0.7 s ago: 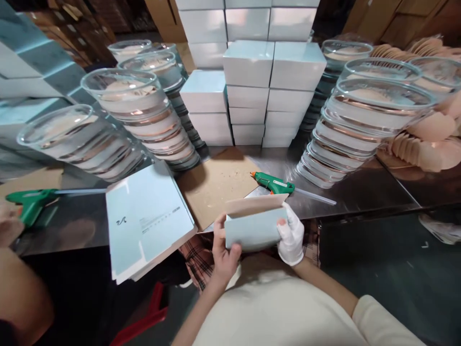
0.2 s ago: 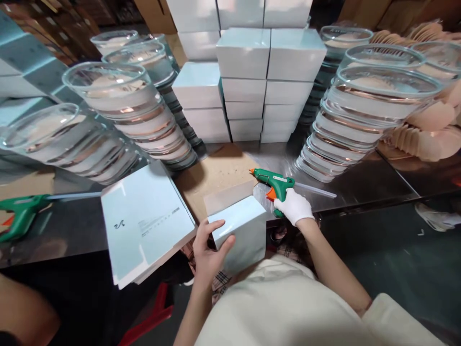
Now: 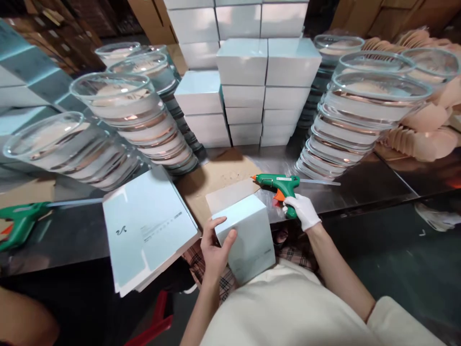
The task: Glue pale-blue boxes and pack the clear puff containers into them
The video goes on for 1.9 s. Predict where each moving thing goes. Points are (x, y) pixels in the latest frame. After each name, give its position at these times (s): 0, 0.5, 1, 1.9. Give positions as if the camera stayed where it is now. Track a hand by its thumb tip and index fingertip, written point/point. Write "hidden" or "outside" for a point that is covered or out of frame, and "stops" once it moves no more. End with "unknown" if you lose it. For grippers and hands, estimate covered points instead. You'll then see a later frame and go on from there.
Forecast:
pale-blue cardboard box: (245, 235) (258, 233) (248, 232) (256, 243)
green hot glue gun: (278, 185) (283, 225) (292, 197) (274, 181)
left hand: (232, 229)/(225, 221) (254, 217)/(246, 209) (240, 225)/(231, 217) (237, 233)/(216, 214)
right hand: (280, 195)/(285, 201) (277, 233)/(279, 232) (281, 211)/(284, 215) (289, 230)/(264, 211)

